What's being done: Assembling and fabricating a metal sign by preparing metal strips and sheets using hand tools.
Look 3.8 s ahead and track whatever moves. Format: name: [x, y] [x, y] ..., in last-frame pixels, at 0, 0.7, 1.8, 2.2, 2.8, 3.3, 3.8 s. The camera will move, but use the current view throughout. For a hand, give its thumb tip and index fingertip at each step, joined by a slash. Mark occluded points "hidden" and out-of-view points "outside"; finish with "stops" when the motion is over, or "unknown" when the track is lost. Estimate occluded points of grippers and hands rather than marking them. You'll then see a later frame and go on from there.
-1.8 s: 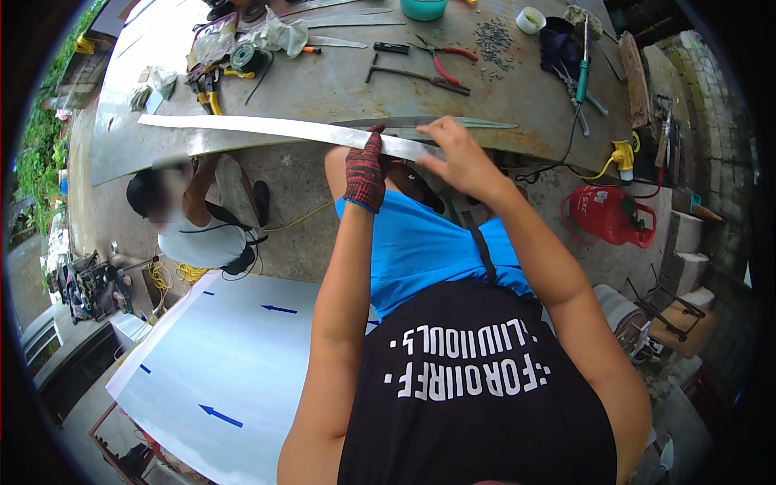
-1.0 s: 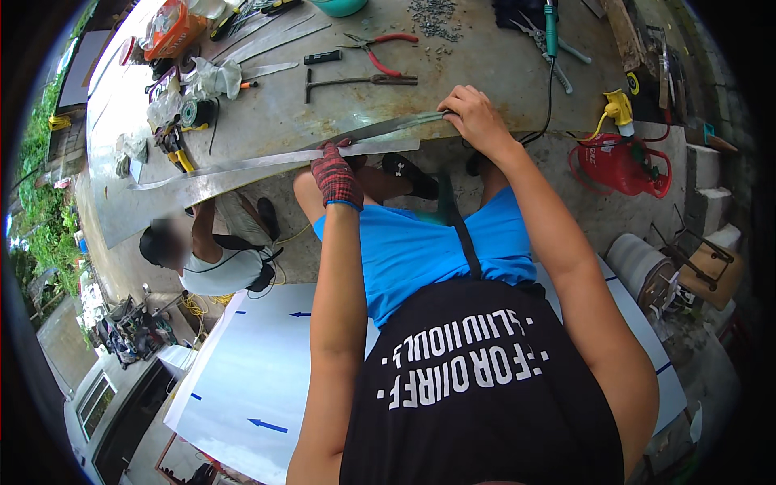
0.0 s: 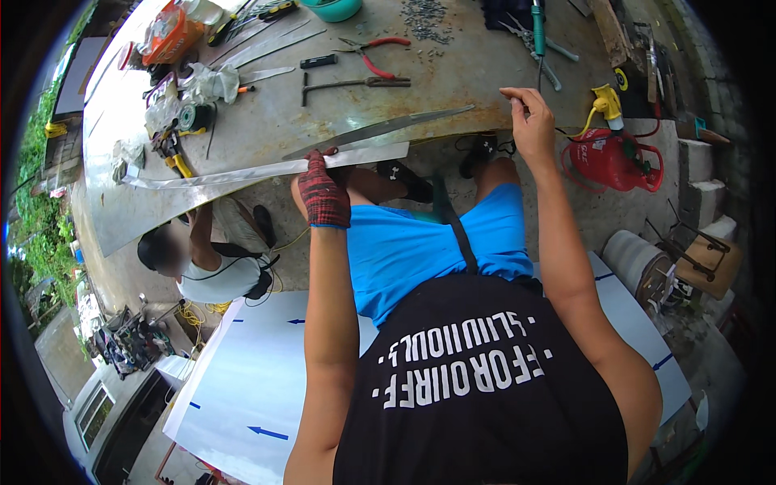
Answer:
long shiny metal strip: [257, 172] [243, 191] stops
tapered leaf-shaped metal piece: [378, 127] [378, 127] [377, 125] [384, 102] [442, 80] [433, 86] [402, 87]
left hand: [310, 150]/[316, 149] [306, 173]/[315, 166] [309, 178]/[317, 173] [312, 175]/[314, 168] [293, 167]/[298, 154] [290, 175]/[296, 162] [300, 175]/[302, 163]
right hand: [515, 98]/[506, 90] [441, 164]/[433, 159] [365, 131]/[357, 116] [357, 110]/[353, 96] [453, 83]/[453, 78] [446, 83]/[447, 81] [398, 90]/[397, 85]

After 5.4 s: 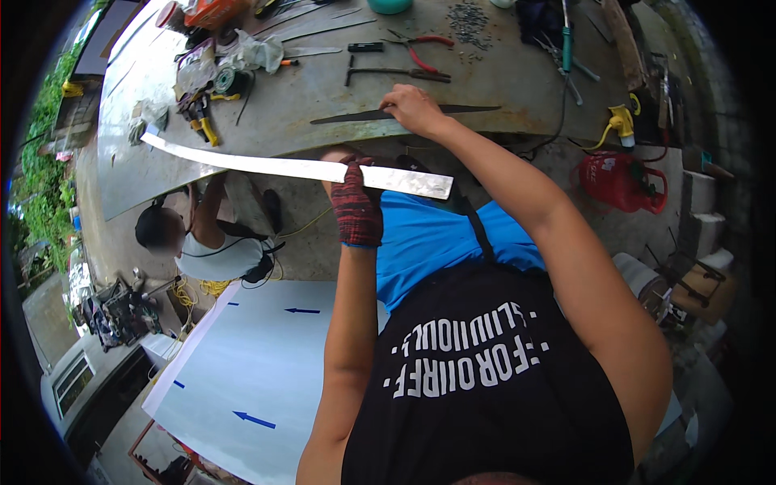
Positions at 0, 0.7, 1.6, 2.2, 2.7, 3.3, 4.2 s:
long shiny metal strip: [281, 167] [283, 166] [288, 166] [303, 167] [344, 162] [345, 172] [413, 182]
left hand: [350, 164]/[352, 155] [354, 163]/[352, 154] [348, 151]/[357, 151] [345, 151]/[360, 152] [326, 146]/[346, 145] [370, 158]/[385, 159] [382, 161]/[391, 160]
right hand: [388, 110]/[385, 107] [431, 121]/[421, 123] [430, 182]/[410, 160] [432, 196]/[413, 157] [449, 182]/[422, 164] [420, 193]/[396, 164] [451, 198]/[432, 176]

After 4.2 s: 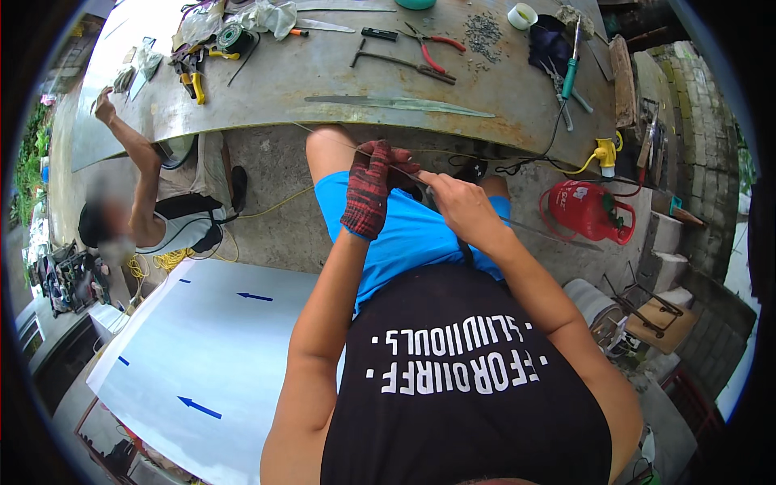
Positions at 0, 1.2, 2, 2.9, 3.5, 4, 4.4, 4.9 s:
long shiny metal strip: [403, 172] [414, 158] [440, 162] [436, 160] [444, 157] [457, 156] [462, 155] [463, 159]
tapered leaf-shaped metal piece: [400, 103] [374, 114] [379, 115] [377, 109] stops
left hand: [377, 146]/[384, 147] [355, 119]/[370, 105] [371, 123]/[364, 100] [300, 110]/[304, 106] [312, 107]/[312, 100] [349, 104]/[333, 104] [356, 105]/[340, 104] [349, 103]/[336, 101]
right hand: [438, 195]/[423, 170] [492, 200]/[476, 177] [471, 173]/[454, 157] [501, 183]/[481, 166] [527, 186]/[509, 168] [536, 186]/[521, 170] stops

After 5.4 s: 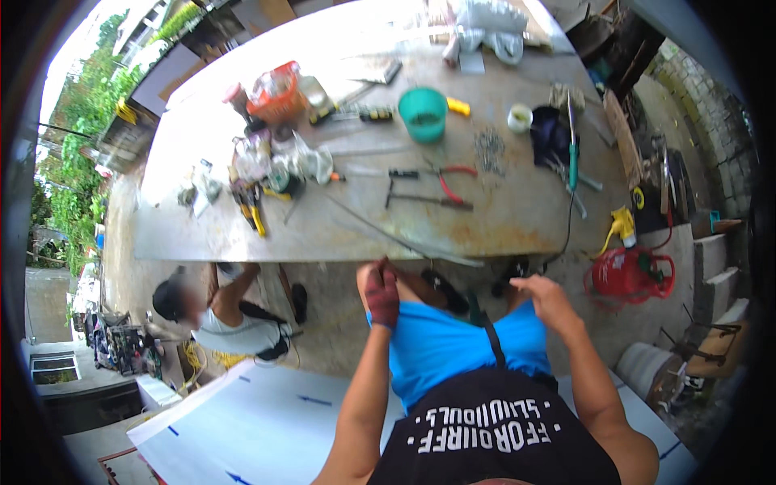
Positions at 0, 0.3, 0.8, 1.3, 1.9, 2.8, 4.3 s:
long shiny metal strip: [455, 269] [426, 262] [413, 279] [414, 285] [432, 281] [486, 261] [431, 255]
left hand: [386, 268]/[382, 256] [393, 267]/[389, 256] [394, 268]/[392, 258] [396, 267]/[392, 257] [393, 268]/[392, 257] [427, 262]/[430, 241] [391, 243]/[375, 228]
right hand: [531, 294]/[515, 283] [492, 294]/[480, 282] [479, 304]/[467, 293] [478, 306]/[467, 297] [502, 296]/[488, 289] [538, 273]/[521, 263] [509, 261]/[490, 254]

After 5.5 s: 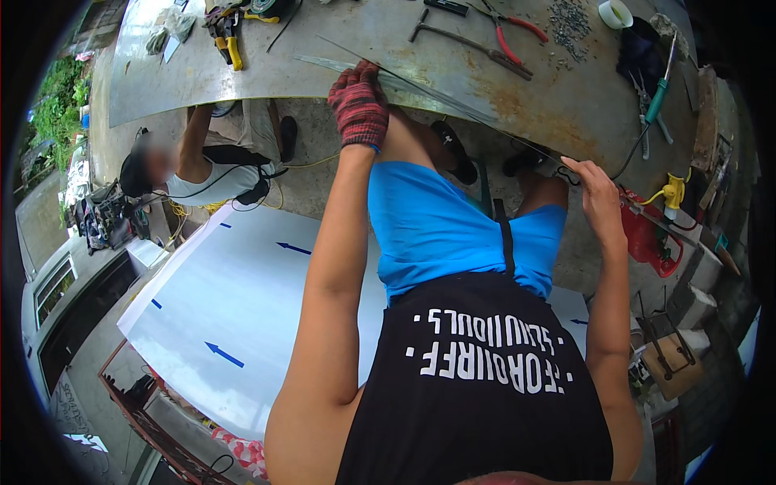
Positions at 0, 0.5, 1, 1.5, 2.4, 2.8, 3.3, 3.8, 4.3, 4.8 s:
long shiny metal strip: [497, 130] [504, 111] [509, 112] [522, 120] [528, 117] [520, 115] [494, 61] [494, 50] [490, 68] [490, 68]
tapered leaf-shaped metal piece: [394, 84] [383, 91] [385, 98] [386, 102] [392, 102] [384, 122] [368, 148] [379, 130] [402, 117] [461, 125]
left hand: [376, 80]/[371, 61] [372, 91]/[373, 88] [373, 104]/[377, 102] [373, 108]/[378, 105] [382, 113]/[388, 109] [365, 133]/[372, 127] [347, 161]/[352, 158] [352, 146]/[356, 145] [373, 131]/[374, 129] [424, 139]/[426, 128]
right hand: [585, 180]/[567, 157] [589, 187]/[573, 159] [592, 191]/[578, 162] [592, 197]/[581, 169] [596, 197]/[586, 171] [582, 174]/[570, 149] [536, 77]/[510, 50] [515, 60]/[501, 36] [511, 115]/[518, 74] [529, 144]/[550, 129]

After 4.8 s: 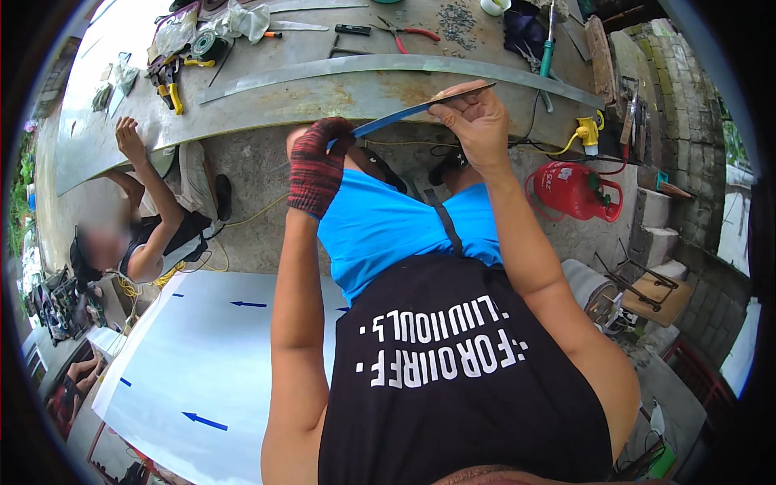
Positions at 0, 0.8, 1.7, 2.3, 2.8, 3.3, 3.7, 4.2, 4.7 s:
tapered leaf-shaped metal piece: [378, 124] [413, 122] [416, 128] [396, 136] [381, 136] [384, 136] [372, 139] [363, 145] [360, 157]
left hand: [349, 136]/[348, 126] [382, 142]/[378, 136] [320, 158]/[313, 157] [286, 154]/[231, 144] [271, 164]/[257, 140] [264, 156]/[250, 143] [323, 140]/[312, 118] [312, 161]/[302, 139] [310, 171]/[297, 167]
right hand: [436, 109]/[449, 92] [459, 109]/[468, 96] [451, 125]/[440, 113] [473, 137]/[458, 123] [466, 124]/[454, 106] [451, 124]/[438, 107] [434, 122]/[421, 108] [440, 135]/[424, 111] [467, 147]/[452, 125]

